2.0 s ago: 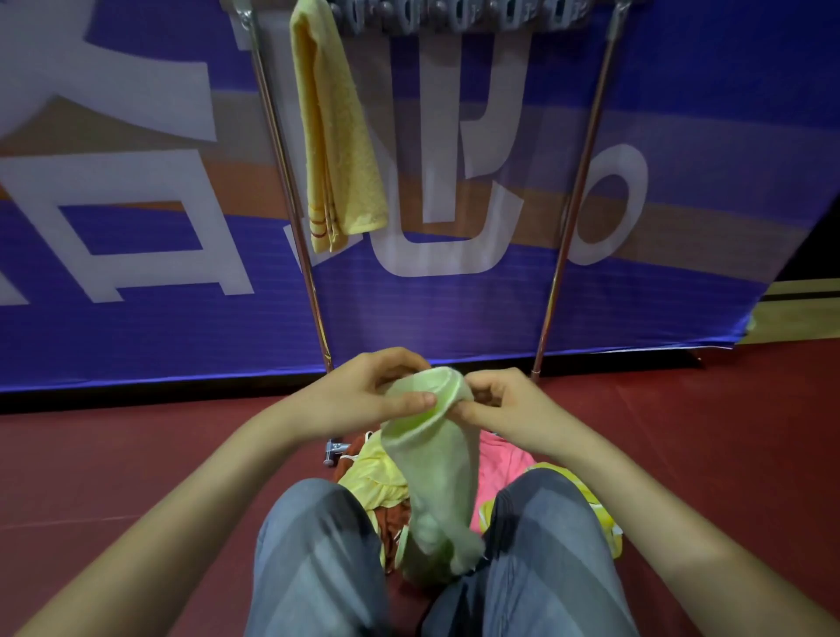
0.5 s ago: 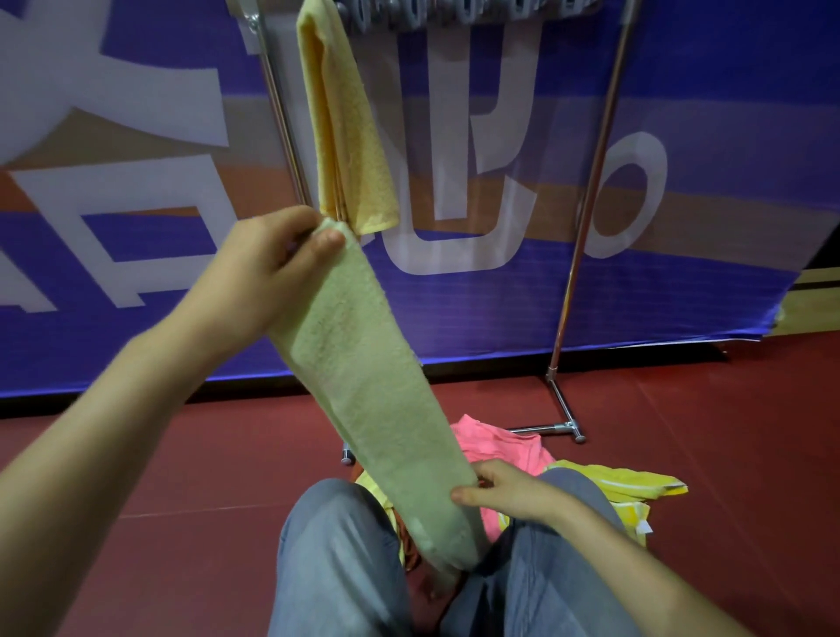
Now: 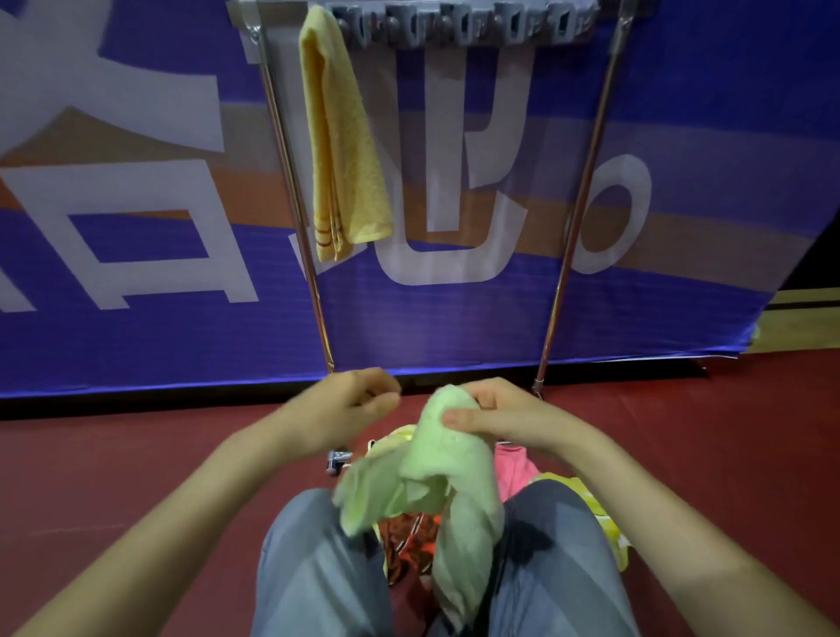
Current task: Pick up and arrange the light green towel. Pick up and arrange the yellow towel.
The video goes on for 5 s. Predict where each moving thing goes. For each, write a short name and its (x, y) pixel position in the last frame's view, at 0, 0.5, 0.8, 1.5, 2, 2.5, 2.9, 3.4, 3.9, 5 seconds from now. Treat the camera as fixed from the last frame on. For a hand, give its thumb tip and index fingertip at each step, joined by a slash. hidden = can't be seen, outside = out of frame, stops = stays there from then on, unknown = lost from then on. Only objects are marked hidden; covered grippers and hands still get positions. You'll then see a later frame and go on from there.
light green towel: (444, 473) (462, 476) (416, 442) (492, 410) (479, 443) (494, 360) (465, 225) (409, 145) (387, 171) (387, 199)
left hand: (402, 389)/(406, 393) (468, 367)/(440, 406) (404, 310)/(396, 341) (463, 322)/(513, 358) (484, 346)/(504, 385) (484, 245)/(504, 275) (456, 57)/(479, 115) outside/(404, 13) outside/(363, 48) (433, 321)/(439, 331)
right hand: (437, 418)/(432, 421) (431, 413)/(439, 424) (473, 450)/(456, 474) (513, 347)/(463, 356) (507, 359)/(454, 362) (505, 256)/(457, 279) (462, 98)/(434, 121) outside (371, 6)/(368, 44) (480, 332)/(468, 346)

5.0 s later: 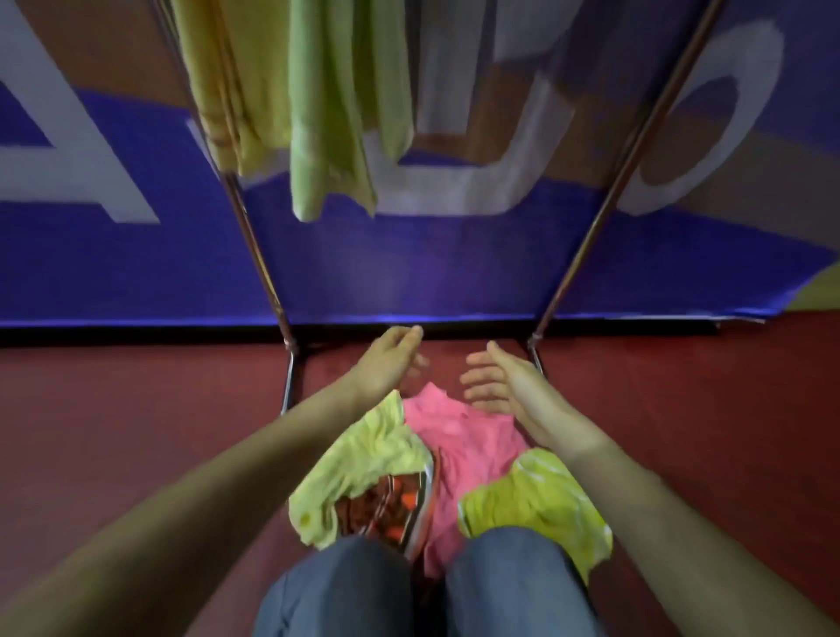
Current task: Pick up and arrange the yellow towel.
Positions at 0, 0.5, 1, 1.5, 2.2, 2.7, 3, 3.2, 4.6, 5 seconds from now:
yellow towel with white trim: (541, 502) (541, 502) (541, 502) (530, 507) (539, 513) (519, 490) (495, 466) (499, 467) outside outside
left hand: (415, 321)/(423, 333) (396, 464)/(401, 482) (407, 514)/(414, 533) (419, 525)/(428, 544) (422, 532)/(430, 551) (422, 494)/(429, 507) (449, 427)/(454, 417) (463, 419)/(474, 430) outside outside
right hand: (486, 338)/(466, 359) (511, 501)/(503, 513) (472, 551)/(469, 551) (539, 573)/(530, 567) (540, 580)/(540, 578) (517, 482)/(523, 461) (497, 482)/(476, 447) (489, 470)/(463, 421) outside outside/(775, 636)

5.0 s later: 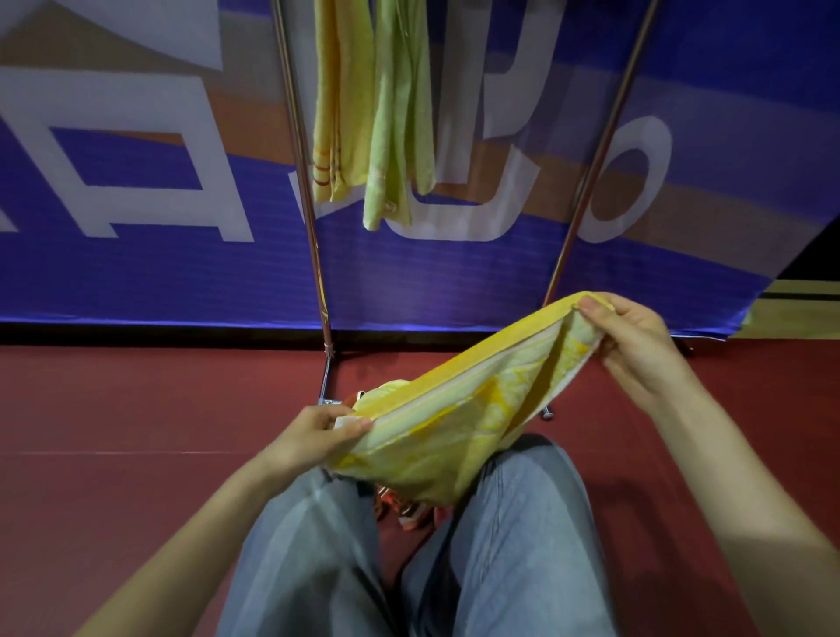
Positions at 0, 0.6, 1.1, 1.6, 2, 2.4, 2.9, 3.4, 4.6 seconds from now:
yellow towel with white trim: (459, 414) (476, 422) (455, 428) (430, 457) (429, 464) (433, 462) (430, 440) (447, 367) (428, 442)
left hand: (378, 421)/(373, 433) (362, 466)/(371, 459) (419, 418)/(422, 405) (422, 406)/(430, 401) (416, 420)/(424, 406) (421, 412)/(437, 404) (401, 359)/(412, 359) (368, 246)/(381, 244) (423, 334)/(435, 328)
right hand: (590, 301)/(562, 303) (601, 294)/(591, 299) (485, 386)/(474, 397) (459, 388)/(426, 406) (455, 391)/(419, 406) (442, 429)/(433, 409) (490, 416)/(497, 419) (515, 282)/(536, 279) (437, 368)/(431, 328)

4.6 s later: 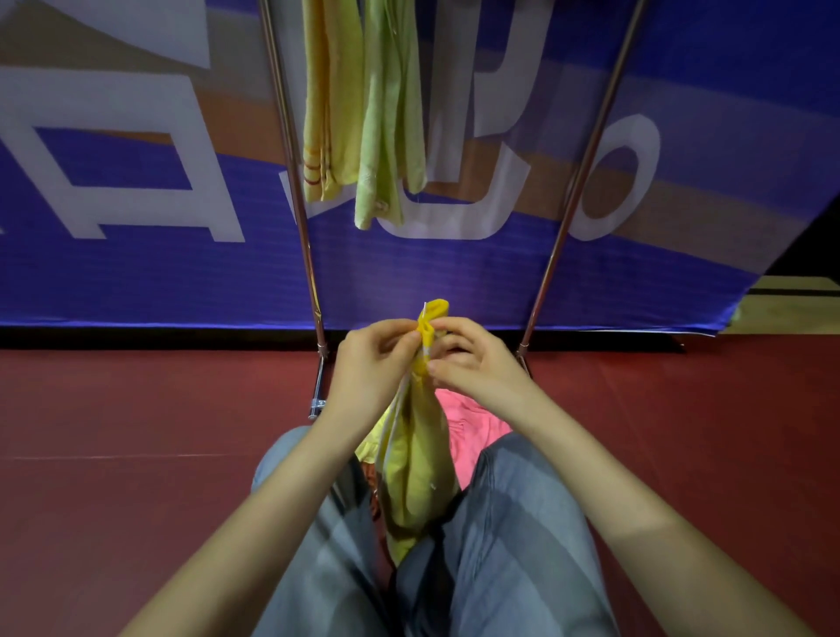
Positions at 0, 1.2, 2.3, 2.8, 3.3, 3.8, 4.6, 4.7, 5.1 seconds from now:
yellow towel with white trim: (420, 440) (434, 318) (408, 385) (387, 352) (410, 401) (448, 425) (442, 397) (451, 383) (450, 320)
left hand: (414, 332)/(426, 326) (411, 158)/(433, 118) (433, 215)/(430, 235) (411, 166)/(377, 175) (350, 293)/(325, 294) (473, 319)/(455, 350) (463, 290)/(479, 309) (455, 267)/(485, 286) (476, 150)/(500, 170)
right hand: (429, 366)/(423, 326) (485, 173)/(499, 146) (432, 326)/(431, 304) (403, 386)/(396, 367) (429, 408)/(421, 398) (443, 360)/(430, 353) (482, 284)/(430, 290) (486, 261)/(435, 273) (501, 163)/(450, 178)

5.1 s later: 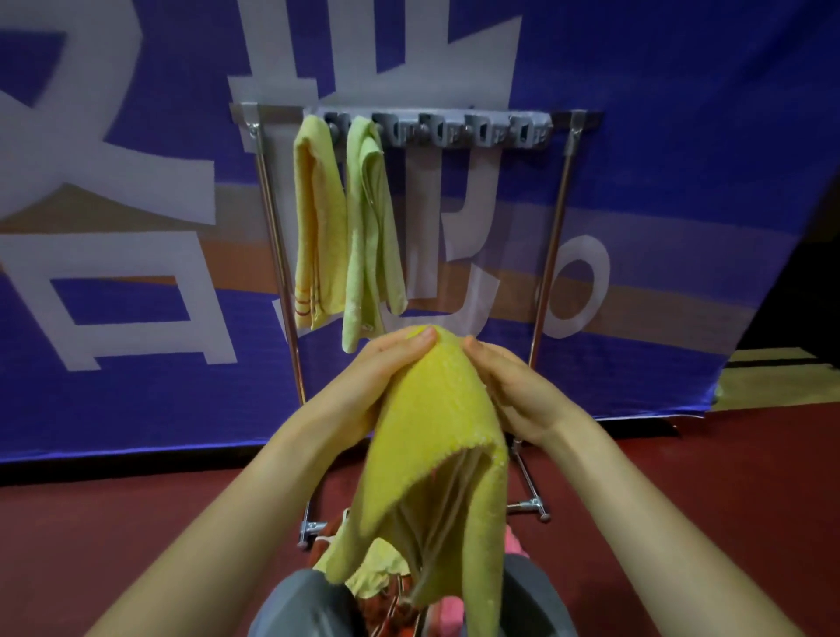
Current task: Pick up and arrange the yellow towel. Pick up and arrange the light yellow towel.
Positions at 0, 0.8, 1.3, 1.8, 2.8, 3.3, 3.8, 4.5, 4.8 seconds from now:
yellow towel with white trim: (433, 453) (409, 167) (411, 156) (397, 149) (400, 299) stops
light yellow towel: (371, 562) (371, 562) (371, 562) (371, 562) (371, 562) (371, 562) (369, 535) (388, 491) (432, 472)
left hand: (437, 332)/(459, 344) (426, 162)/(446, 175) (406, 114)/(420, 117) (402, 140)/(418, 159) (402, 445)/(413, 460) (377, 516)/(390, 534) (371, 537)/(382, 546) (390, 499)/(397, 501) (405, 471)/(411, 465)
right hand: (459, 337)/(419, 347) (443, 186)/(424, 197) (424, 114)/(414, 129) (426, 150)/(411, 158) (466, 465)/(457, 475) (453, 531)/(453, 537) (422, 558)/(419, 552) (422, 493)/(426, 480) (438, 437)/(436, 429)

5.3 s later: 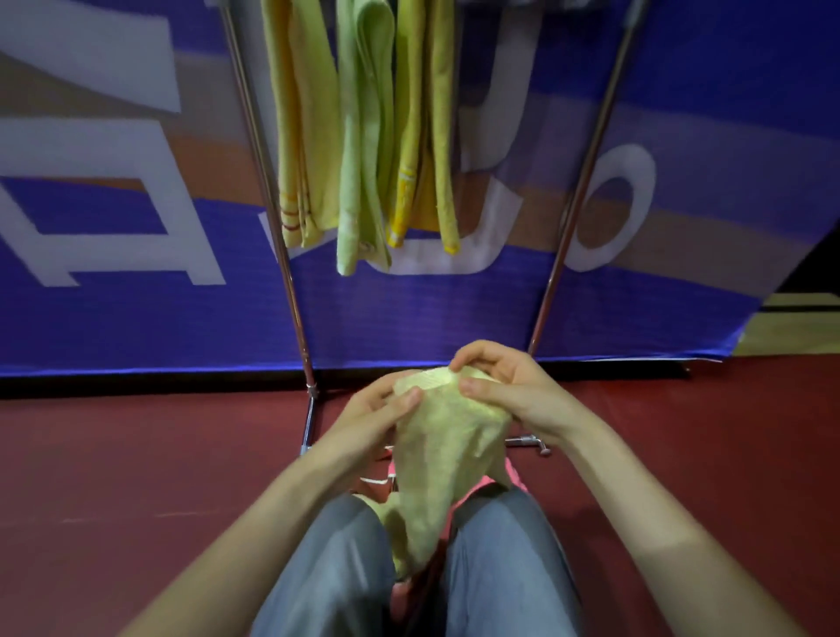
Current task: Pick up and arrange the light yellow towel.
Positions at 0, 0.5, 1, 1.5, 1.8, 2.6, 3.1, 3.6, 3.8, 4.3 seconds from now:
light yellow towel: (444, 453) (401, 509) (376, 512) (402, 570) (406, 585) (412, 571) (396, 605) (383, 613) (386, 610) (386, 564)
left hand: (440, 396)/(443, 385) (364, 379)/(374, 387) (240, 365)/(258, 365) (393, 466)/(406, 470) (409, 494)/(419, 495) (383, 493)/(397, 492) (402, 480)/(415, 517) (387, 515)/(405, 479) (384, 511)/(412, 497) (362, 487)/(379, 487)
right hand: (459, 386)/(453, 371) (448, 440)/(477, 466) (499, 478)/(529, 502) (419, 463)/(408, 487) (408, 495)/(385, 501) (469, 500)/(468, 505) (404, 530)/(393, 499) (403, 556)/(386, 519) (408, 546)/(401, 516) (448, 552)/(471, 569)

